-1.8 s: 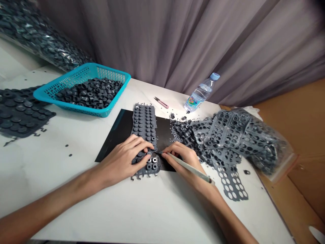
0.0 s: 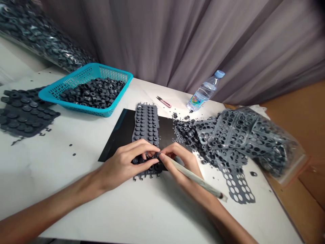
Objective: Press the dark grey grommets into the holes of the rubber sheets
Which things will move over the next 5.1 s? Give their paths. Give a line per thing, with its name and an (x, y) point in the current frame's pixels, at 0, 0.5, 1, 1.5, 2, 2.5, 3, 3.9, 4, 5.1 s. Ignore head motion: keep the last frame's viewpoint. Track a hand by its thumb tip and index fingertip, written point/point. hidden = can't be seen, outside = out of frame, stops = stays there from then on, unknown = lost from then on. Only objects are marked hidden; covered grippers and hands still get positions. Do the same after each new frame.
white-handled craft knife: (194, 177) (198, 175) (200, 176) (201, 177) (201, 177) (197, 181) (198, 188) (188, 194) (187, 193) (192, 193)
dark grey rubber grommet: (158, 155) (158, 156) (158, 154) (158, 155) (158, 155) (158, 154) (155, 149) (156, 150) stops
left hand: (153, 160)/(160, 153) (154, 159)/(158, 153) (154, 158)/(157, 153) (154, 158)/(158, 153) (155, 159)/(159, 154) (155, 158)/(159, 153) (154, 149)/(153, 149) (154, 150)/(152, 152) stops
right hand: (163, 154)/(161, 159) (164, 155)/(161, 160) (165, 157)/(161, 160) (166, 158)/(164, 162) (165, 158)/(163, 160) (166, 158)/(163, 158) (168, 158)/(167, 151) (161, 162)/(160, 158) (160, 161)/(159, 153) (161, 162)/(160, 158)

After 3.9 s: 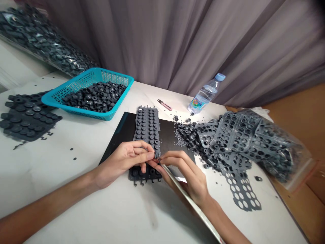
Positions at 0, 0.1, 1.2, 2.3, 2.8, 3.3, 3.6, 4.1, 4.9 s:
white-handled craft knife: (190, 201) (189, 200) (194, 200) (193, 202) (211, 171) (174, 171) (170, 170) stops
pink thread snips: (165, 105) (165, 105) (165, 105) (165, 105) (165, 105) (165, 105) (166, 105) (171, 102) (190, 145)
dark grey rubber grommet: (157, 155) (157, 154) (158, 156) (158, 157) (156, 157) (154, 153) (155, 154) (155, 156) (172, 144)
left hand: (155, 154)/(153, 156) (155, 154)/(153, 156) (156, 155)/(153, 158) (157, 156)/(154, 159) (156, 158)/(152, 158) (156, 156)/(147, 152) (156, 157)/(153, 150) (155, 159)/(158, 153) (173, 145)/(169, 144)
right hand: (162, 167)/(161, 163) (161, 166)/(160, 158) (162, 167)/(162, 163) (167, 161)/(165, 160) (198, 143)/(196, 137) (184, 154)/(171, 143) (172, 110)/(172, 107) (174, 104)/(174, 104) (195, 150)/(188, 153)

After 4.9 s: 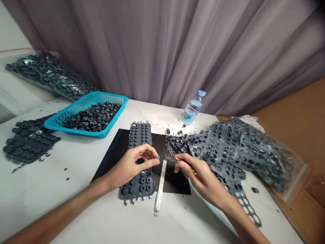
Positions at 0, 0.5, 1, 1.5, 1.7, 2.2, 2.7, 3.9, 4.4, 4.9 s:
pink thread snips: (173, 159) (168, 163) (167, 166) (165, 167) (165, 167) (165, 167) (166, 166) (166, 166) (172, 162) (174, 146)
dark grey rubber grommet: (159, 159) (159, 164) (158, 168) (158, 169) (159, 169) (159, 169) (160, 167) (160, 168) (160, 167) (151, 157)
left hand: (159, 160)/(157, 158) (159, 167)/(156, 164) (159, 170)/(157, 166) (159, 170)/(158, 167) (159, 170)/(157, 167) (159, 170)/(157, 167) (159, 170)/(157, 167) (160, 171)/(158, 168) (159, 170)/(157, 167) (150, 157)/(147, 155)
right hand: (180, 164)/(175, 166) (178, 167)/(170, 163) (177, 171)/(167, 164) (176, 171)/(166, 163) (176, 172)/(167, 163) (175, 172)/(166, 163) (177, 171)/(168, 162) (177, 172)/(167, 163) (182, 167)/(173, 160) (177, 149)/(174, 145)

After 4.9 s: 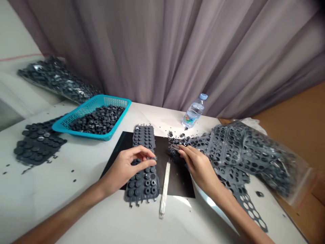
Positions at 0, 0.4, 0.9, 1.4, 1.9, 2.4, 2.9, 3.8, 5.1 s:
white-handled craft knife: (165, 188) (165, 188) (165, 188) (159, 191) (204, 195) (184, 188) (183, 196) (179, 199) (176, 214)
pink thread snips: (178, 148) (163, 123) (160, 122) (161, 125) stops
dark grey rubber grommet: (155, 159) (97, 110) hidden hidden hidden hidden hidden hidden hidden
left hand: (154, 159)/(152, 157) (98, 113)/(98, 111) (120, 130)/(123, 128) (142, 174)/(143, 172) (146, 178)/(146, 176) (151, 177)/(149, 174) (150, 177)/(149, 174) (151, 178)/(149, 175) (148, 176)/(148, 174)
right hand: (181, 151)/(177, 147) (162, 126)/(164, 124) (159, 124)/(161, 123) (172, 175)/(169, 181) (177, 169)/(179, 172) (160, 181)/(160, 179) (159, 186)/(156, 183) (167, 169)/(164, 159) (154, 183)/(150, 175)

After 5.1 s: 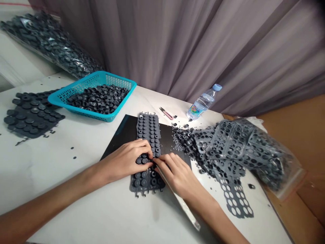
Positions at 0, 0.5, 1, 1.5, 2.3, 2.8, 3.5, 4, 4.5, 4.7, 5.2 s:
white-handled craft knife: (178, 198) (184, 189) (180, 195) (189, 178) (186, 194) (185, 194) (188, 185) (181, 185) (173, 192) (187, 176) (188, 186)
left hand: (151, 161)/(152, 159) (151, 162)/(152, 160) (152, 161)/(152, 160) (152, 162)/(152, 159) (153, 163)/(157, 159) (152, 163)/(157, 159) (149, 160)/(152, 158) (150, 159)/(152, 158) (151, 159)/(152, 157) (151, 159)/(153, 158) (152, 161)/(159, 158)
right hand: (158, 168)/(153, 160) (162, 170)/(160, 164) (159, 166)/(155, 161) (175, 155)/(173, 146) (164, 170)/(162, 165) (164, 167)/(161, 162) (169, 161)/(168, 153) (158, 167)/(158, 164) (163, 158)/(161, 151) (174, 154)/(173, 146) (165, 167)/(163, 165)

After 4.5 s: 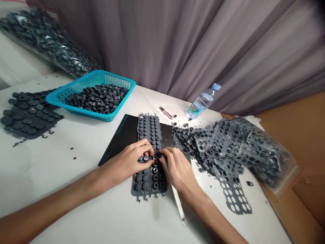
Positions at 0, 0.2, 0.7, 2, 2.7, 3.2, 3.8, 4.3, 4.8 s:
dark grey rubber sheet with rows of grommets: (149, 155) (149, 156) (149, 156) (150, 160) (151, 165) (151, 168) stops
white-handled craft knife: (175, 191) (188, 175) (189, 184) (183, 182) (189, 171) (184, 182) (183, 181) (190, 185) (185, 193)
left hand: (152, 158)/(153, 157) (152, 159)/(154, 158) (153, 161)/(160, 157) (150, 157)/(153, 158) (152, 160)/(153, 161) (153, 159)/(155, 159) (153, 160)/(154, 159) (155, 161)/(159, 159) (157, 163)/(159, 159)
right hand: (164, 157)/(162, 150) (174, 153)/(174, 145) (166, 166)/(164, 165) (160, 166)/(160, 163) (177, 150)/(175, 141) (160, 167)/(161, 165) (172, 154)/(171, 148) (166, 168)/(166, 166) (165, 163)/(163, 156)

